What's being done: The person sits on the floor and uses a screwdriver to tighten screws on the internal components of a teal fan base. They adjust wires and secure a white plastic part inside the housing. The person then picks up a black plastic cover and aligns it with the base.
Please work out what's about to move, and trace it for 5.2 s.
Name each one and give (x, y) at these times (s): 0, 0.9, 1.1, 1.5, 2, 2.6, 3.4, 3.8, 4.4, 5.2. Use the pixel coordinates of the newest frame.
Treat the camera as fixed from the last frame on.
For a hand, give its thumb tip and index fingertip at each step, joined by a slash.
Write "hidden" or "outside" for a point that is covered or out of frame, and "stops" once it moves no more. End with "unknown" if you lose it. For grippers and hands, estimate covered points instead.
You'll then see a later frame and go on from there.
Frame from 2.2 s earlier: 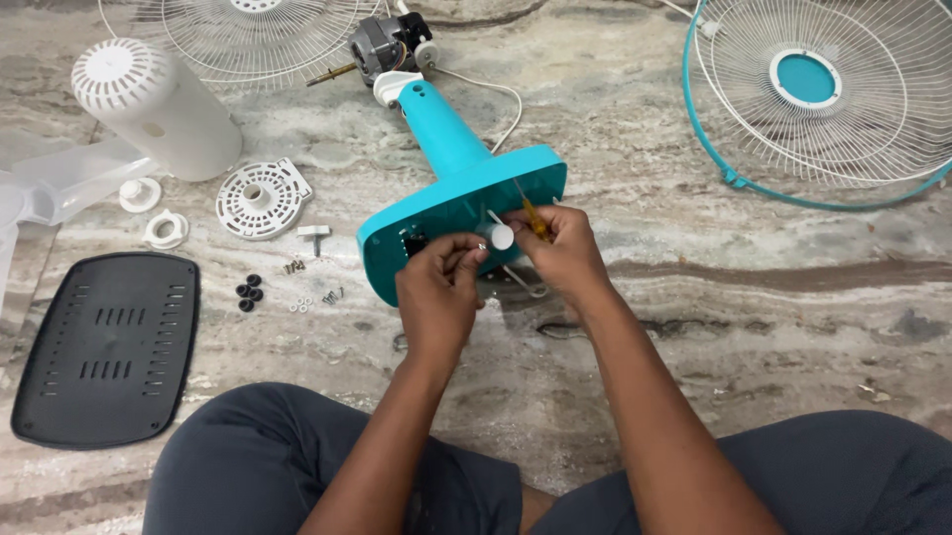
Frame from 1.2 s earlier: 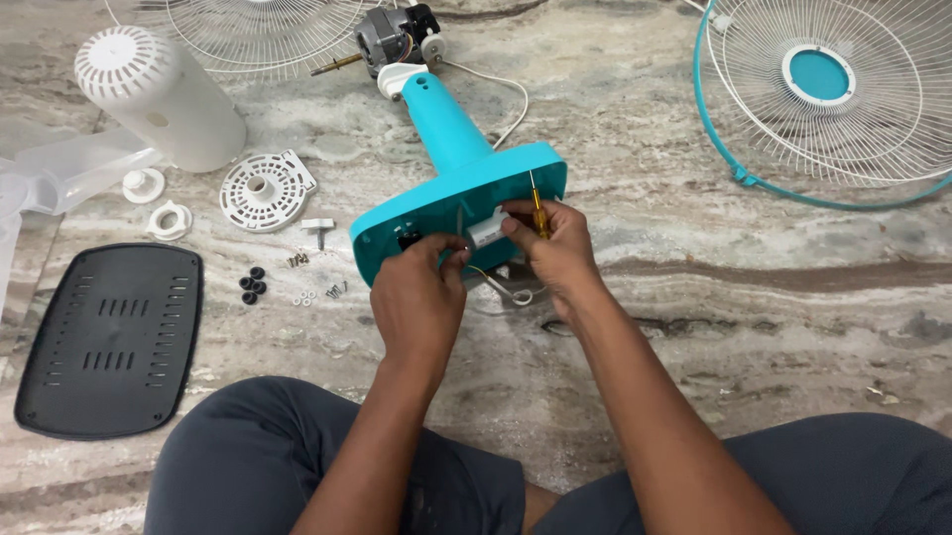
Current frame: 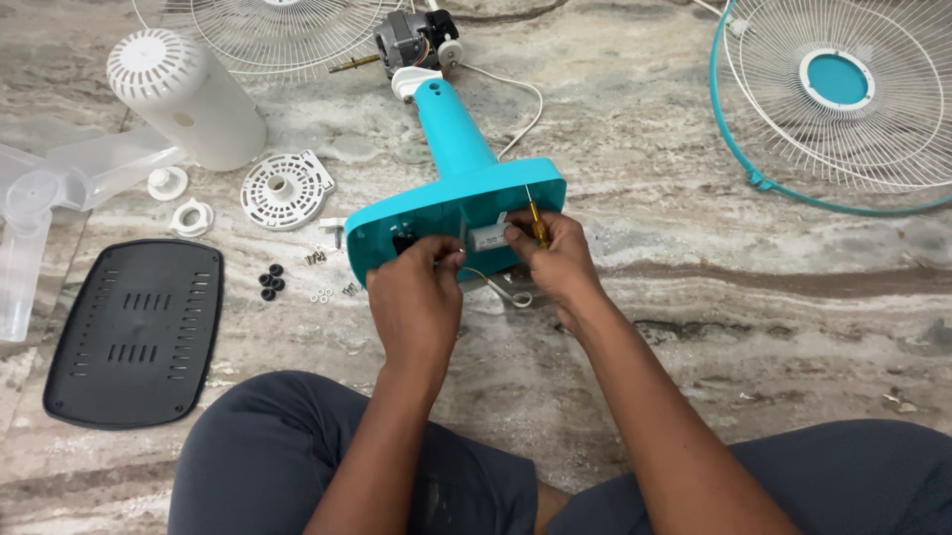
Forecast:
teal fan base with stand and motor: (458, 181) (466, 176) (469, 174) (462, 170) (461, 170) (472, 173) stops
yellow-handled screwdriver: (537, 221) (530, 224) (529, 222) (516, 221) (524, 215) (535, 219) (530, 219) (516, 220) (561, 222) (550, 221)
white power cord: (516, 297) (516, 297) (516, 297) (516, 297) (516, 297) (505, 298) (505, 266) (568, 215) (514, 264) (502, 294)
small metal screw: (463, 253) (440, 228) (449, 231) (443, 228) (436, 225) (506, 262) (499, 259) hidden hidden hidden
left hand: (453, 250)/(454, 245) (434, 234)/(434, 225) (441, 237)/(441, 229) (457, 242)/(458, 232) (430, 232)/(431, 225) (510, 268)/(503, 256) (498, 266)/(497, 258) (488, 254)/(499, 243) (483, 251)/(493, 238) (501, 249)/(491, 236)
right hand: (503, 230)/(505, 224) (490, 245)/(492, 230) (487, 235)/(488, 224) (479, 228)/(478, 222) (485, 226)/(490, 221) (494, 228)/(505, 223) (508, 237)/(521, 215) (503, 236)/(509, 215) (523, 215)/(529, 234) (511, 241)/(519, 241)

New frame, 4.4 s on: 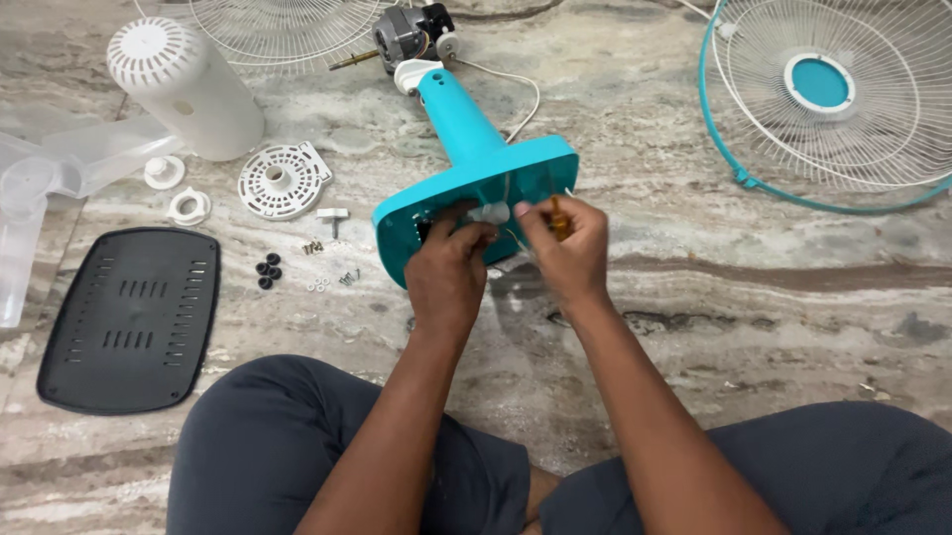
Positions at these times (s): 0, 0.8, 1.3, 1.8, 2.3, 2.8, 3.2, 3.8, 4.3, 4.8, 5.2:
yellow-handled screwdriver: (556, 214) (545, 213) (541, 211) (539, 210) (532, 210) (516, 216) (540, 213) (534, 215) (584, 203) stops
white power cord: (518, 241) (509, 263) (509, 263) (509, 263) (509, 263) (509, 263) (510, 221) (585, 183) (566, 201) stops
left hand: (481, 241)/(490, 228) (499, 239)/(489, 226) (503, 239)/(476, 200) (493, 242)/(475, 217) (493, 235)/(476, 225) (492, 242)/(485, 225) (493, 230)/(478, 215) (497, 223)/(477, 216) (489, 223)/(469, 213) stops
right hand: (520, 206)/(526, 226) (508, 233)/(515, 233) (504, 227)/(507, 221) (496, 226)/(510, 216) (501, 222)/(505, 220) (496, 223)/(497, 217) (510, 237)/(530, 221) (544, 227)/(547, 214) (561, 212)/(583, 195) (558, 196)/(567, 185) (561, 216)/(575, 188)

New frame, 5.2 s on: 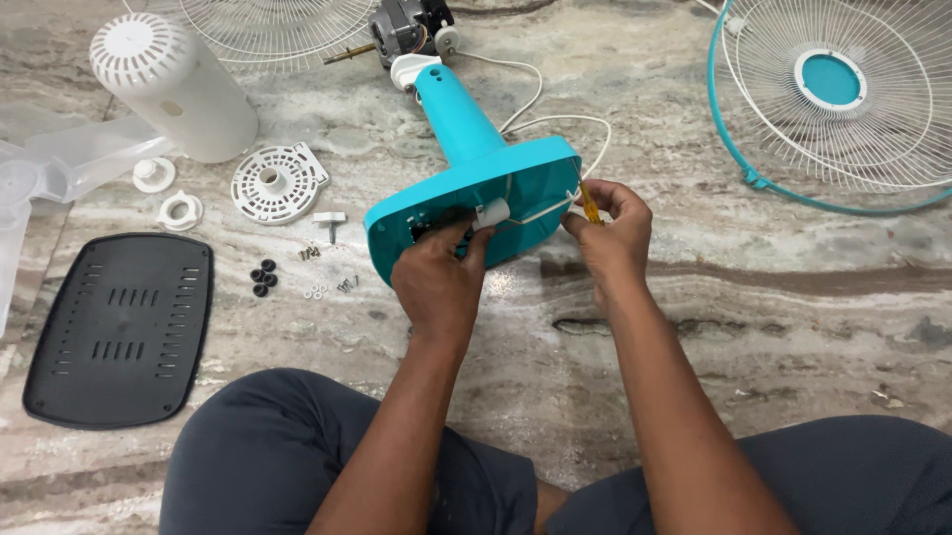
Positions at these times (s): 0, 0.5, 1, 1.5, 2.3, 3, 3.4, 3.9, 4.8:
yellow-handled screwdriver: (588, 201) (592, 200) (596, 200) (607, 191) (613, 169) (526, 257) (521, 258) (520, 257) (529, 252)
right hand: (564, 217)/(579, 188) (571, 205)/(593, 183) (574, 194)/(583, 189) (568, 205)/(574, 188) (604, 184)/(600, 196) (522, 266)/(528, 251) (522, 271)/(528, 254) (521, 269)/(527, 254) (525, 262)/(531, 253)

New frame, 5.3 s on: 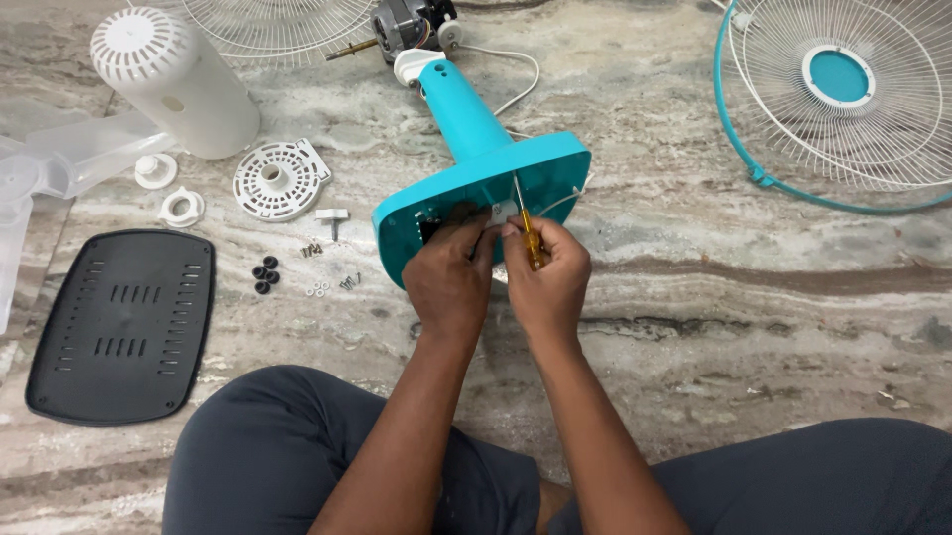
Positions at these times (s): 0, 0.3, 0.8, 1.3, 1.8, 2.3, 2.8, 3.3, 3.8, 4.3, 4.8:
yellow-handled screwdriver: (528, 227) (526, 220) (536, 245) (528, 251) (527, 255) (547, 239) (588, 300) (566, 292) (573, 240) (548, 212) (541, 215)
small metal screw: hidden hidden hidden hidden hidden hidden hidden hidden (522, 226) (510, 210) (499, 210)
right hand: (510, 226)/(512, 223) (507, 219)/(506, 215) (531, 245)/(531, 234) (527, 257)/(531, 243) (519, 258)/(526, 238) (549, 244)/(539, 238) (565, 328)/(582, 323) (550, 327)/(571, 321) (523, 235)/(530, 231) (515, 213)/(517, 209) (509, 215)/(512, 211)

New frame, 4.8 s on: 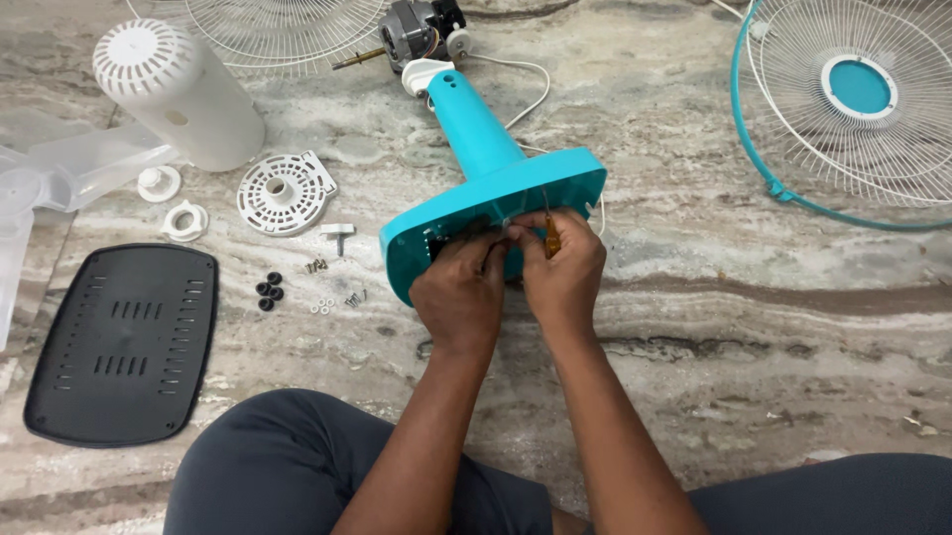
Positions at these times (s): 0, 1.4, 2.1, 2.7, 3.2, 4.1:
yellow-handled screwdriver: (550, 229) (547, 224) (556, 220) (564, 225) (545, 260) (541, 274)
left hand: (501, 241)/(496, 233) (501, 240)/(496, 232) (495, 238)/(492, 217) stops
right hand: (518, 228)/(520, 224) (515, 227)/(521, 222) (503, 223)/(507, 218) (503, 231)/(516, 222) (540, 284)/(554, 247) (541, 279)/(546, 258)

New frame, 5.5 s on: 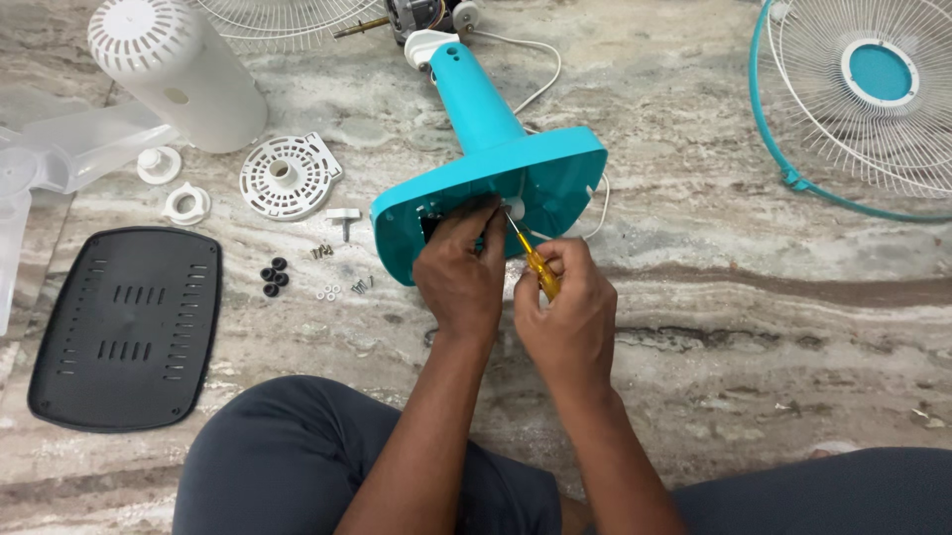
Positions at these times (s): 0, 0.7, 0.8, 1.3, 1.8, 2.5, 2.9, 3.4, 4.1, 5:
yellow-handled screwdriver: (533, 257) (528, 256) (532, 252) (533, 249) (520, 237) (519, 248) (511, 251) (498, 240) (513, 251) (507, 249)
white cylindrical capacitor: (512, 208) (510, 207) (510, 206) (510, 204) (510, 203) (496, 211) (490, 206) stops
small metal screw: (506, 210) (504, 209) (502, 207) (500, 201) (499, 196) (495, 201) (485, 200) stops
left hand: (500, 213)/(493, 198) (499, 211)/(491, 198) (499, 210)/(492, 198) (503, 216)/(489, 209) (500, 219)/(491, 207) (497, 232)/(456, 160) (482, 223)/(446, 151) stops
right hand: (529, 261)/(543, 246) (527, 261)/(537, 250) (529, 253)/(534, 248) (530, 257)/(542, 244) (527, 243)/(529, 279) (517, 260)/(533, 259) (508, 263)/(520, 255) (504, 252)/(497, 276) (507, 260)/(520, 252) (502, 256)/(507, 260)

